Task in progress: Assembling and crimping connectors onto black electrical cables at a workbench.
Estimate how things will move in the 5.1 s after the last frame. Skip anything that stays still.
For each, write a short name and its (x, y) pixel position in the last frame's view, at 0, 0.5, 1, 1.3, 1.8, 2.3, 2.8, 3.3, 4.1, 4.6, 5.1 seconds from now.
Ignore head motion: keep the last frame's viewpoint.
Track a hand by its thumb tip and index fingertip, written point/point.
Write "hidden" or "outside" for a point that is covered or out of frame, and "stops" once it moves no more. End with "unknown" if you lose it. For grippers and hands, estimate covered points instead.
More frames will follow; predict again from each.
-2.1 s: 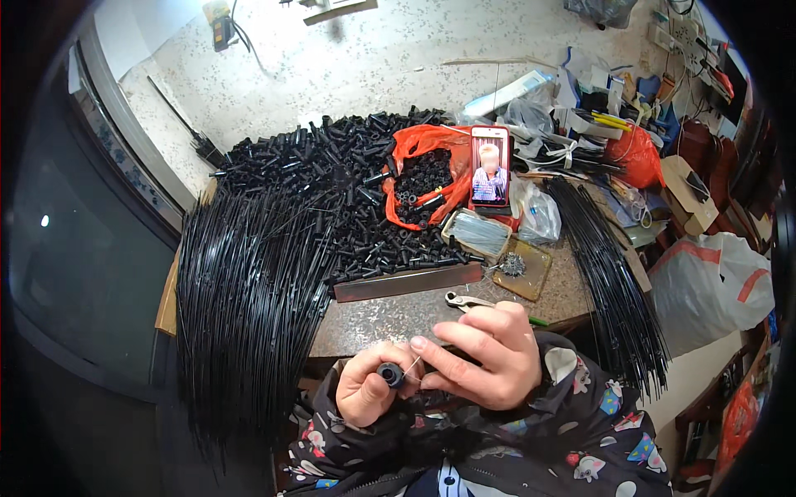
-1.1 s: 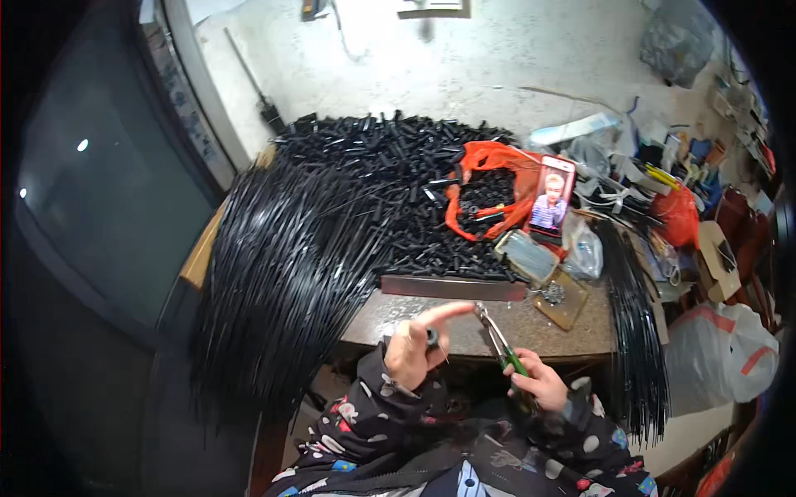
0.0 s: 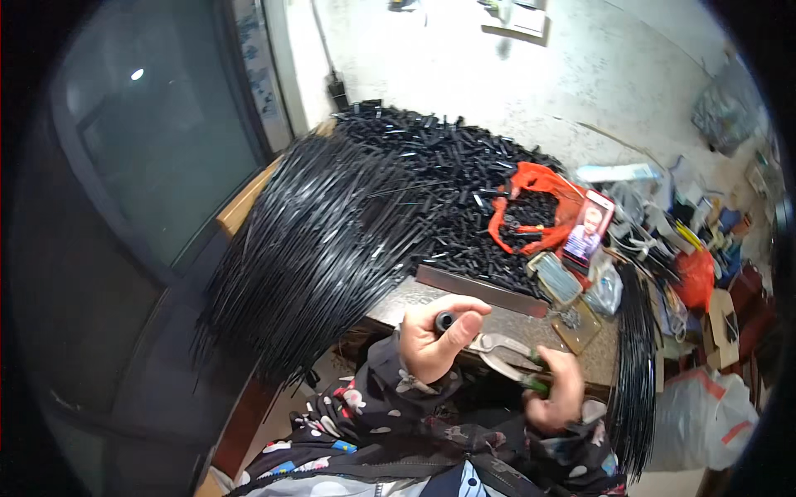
green-handled pliers: (510, 359) (501, 358) (507, 364) (502, 385) (483, 380) (548, 293) (595, 290) (594, 315) (493, 388) (509, 388) (495, 387)
black rod bundle with round plastic connector: (445, 323) (447, 324) (459, 332) (467, 333) (465, 328) (475, 323) (489, 334) (510, 356) (450, 318) (466, 334) (454, 332)
left hand: (478, 317)/(486, 310) (490, 373)/(482, 318) (501, 384)/(493, 323) (510, 361)/(497, 327) (498, 337)/(496, 313) (512, 337)/(499, 303) (517, 350)/(521, 321) (545, 373)/(538, 328) (490, 359)/(488, 293) (500, 341)/(495, 324) (500, 343)/(490, 312)
right hand: (532, 387)/(540, 349) (539, 388)/(546, 354) (530, 388)/(545, 353) (507, 422)/(493, 385) (473, 415)/(470, 408) (562, 322)/(568, 310) (567, 318)/(578, 312) (531, 361)/(540, 354) (504, 421)/(495, 403) (517, 420)/(512, 401) (491, 416)/(492, 377)

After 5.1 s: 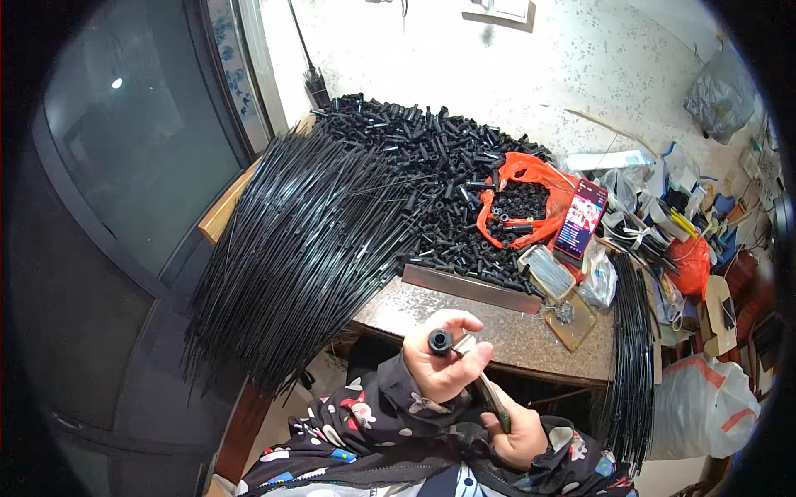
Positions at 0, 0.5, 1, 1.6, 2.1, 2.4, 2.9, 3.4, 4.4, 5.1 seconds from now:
green-handled pliers: (488, 393) (492, 336) (504, 338) stops
black rod bundle with round plastic connector: (440, 342) (417, 332) (464, 345) (638, 357) hidden hidden hidden hidden hidden hidden
left hand: (489, 352)/(478, 319) (435, 328)/(451, 310) (298, 240)/(372, 182) (425, 332)/(439, 326) (392, 337)/(400, 340) (388, 337)/(394, 342) (407, 355)/(410, 353) (333, 268)/(324, 259) (310, 244)/(297, 239) (302, 186)/(278, 182)
right hand: (484, 422)/(484, 382) (495, 356)/(516, 346) (488, 414)/(498, 359) (634, 361)/(648, 345) (565, 328)/(569, 326) (581, 314)/(582, 314) (573, 310)/(568, 317) (559, 323)/(573, 305) (500, 355)/(497, 337) (500, 358)/(502, 340)

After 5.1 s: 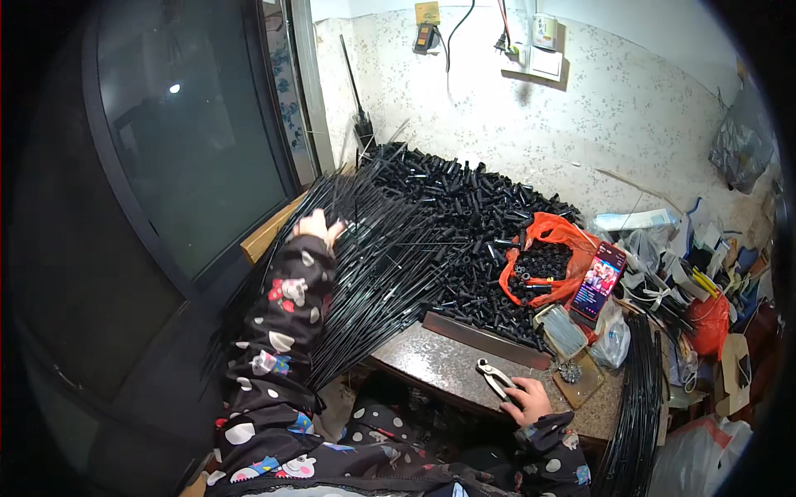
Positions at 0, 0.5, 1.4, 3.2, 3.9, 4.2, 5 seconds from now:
bunch of thin black rods: (342, 209) (375, 231) (499, 114) (497, 230) (493, 222) (518, 242) (539, 274)
left hand: (343, 225)/(321, 217) (339, 235)/(332, 229) (493, 93)/(498, 114) (517, 293)/(527, 289) (507, 246)/(506, 265) (531, 278)/(540, 267) (336, 277)/(327, 271)
right hand: (505, 407)/(509, 390) (501, 404)/(506, 387) (529, 416)/(532, 400) (488, 345)/(475, 358) (532, 409)/(531, 389) (499, 394)/(536, 351) (533, 346)/(521, 344)

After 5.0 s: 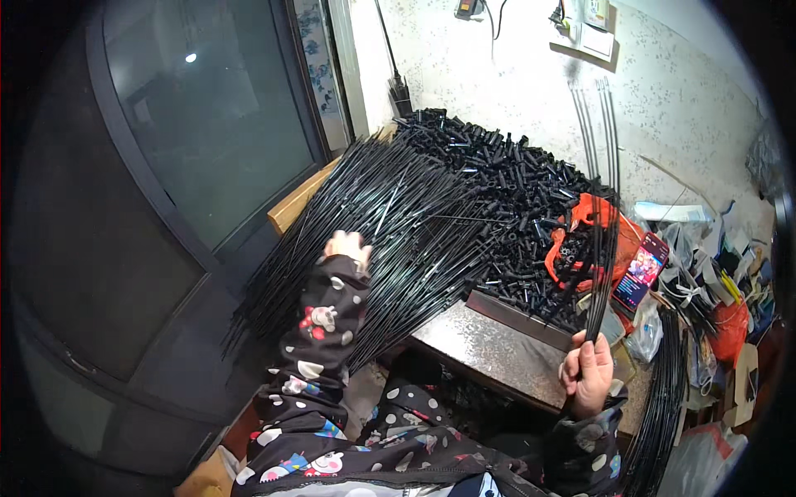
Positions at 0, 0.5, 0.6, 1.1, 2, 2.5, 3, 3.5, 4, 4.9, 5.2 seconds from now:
bunch of thin black rods: (601, 267) (589, 267) (584, 268) (578, 267) (540, 360) (524, 358) (535, 349) (540, 354) (543, 349) (563, 339) (549, 344)
left hand: (375, 253)/(365, 246) (362, 198)/(358, 206) (390, 179)/(394, 189) (594, 298)/(598, 294) (518, 400)/(539, 356) (502, 410)/(538, 405) (510, 403)/(533, 395) (517, 401)/(541, 391) (550, 399)/(571, 386) (553, 388)/(571, 382) (560, 368)/(571, 362)
right hand: (590, 342)/(577, 339) (573, 349)/(564, 347) (570, 345)/(561, 343) (520, 399)/(526, 380) (623, 360)/(566, 361) (578, 316)/(576, 311) (536, 386)/(531, 371) (539, 389)/(536, 376) (551, 395)/(545, 342) (593, 326)/(596, 324) (597, 342)/(595, 332)

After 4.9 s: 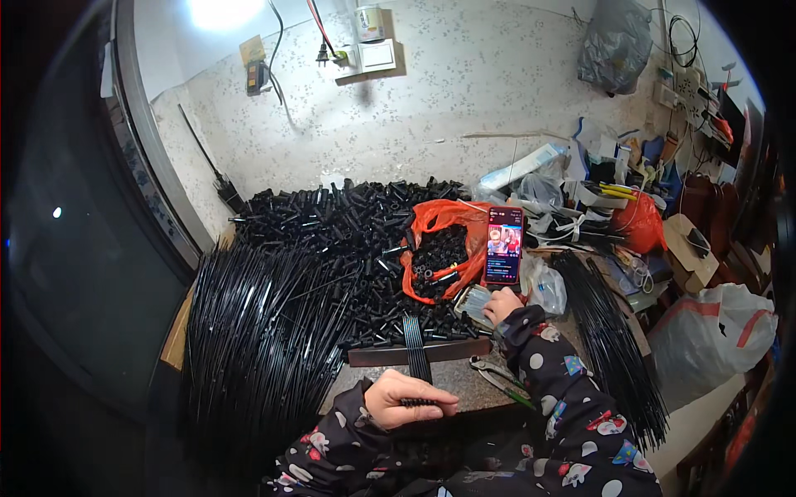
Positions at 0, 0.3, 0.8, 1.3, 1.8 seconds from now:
bunch of thin black rods: (419, 367) (410, 375) (413, 387) (407, 382) (417, 380)
short thin metal wire: hidden (456, 337) (452, 387) (443, 395) hidden
left hand: (437, 411)/(452, 398) (434, 390)/(443, 379) (444, 398)/(449, 384) (454, 413)/(460, 390) (447, 414)/(442, 380)
right hand: (483, 315)/(485, 311) (470, 343)/(461, 337) (475, 400)/(457, 382) (476, 401)/(447, 387) (454, 409)/(429, 390)

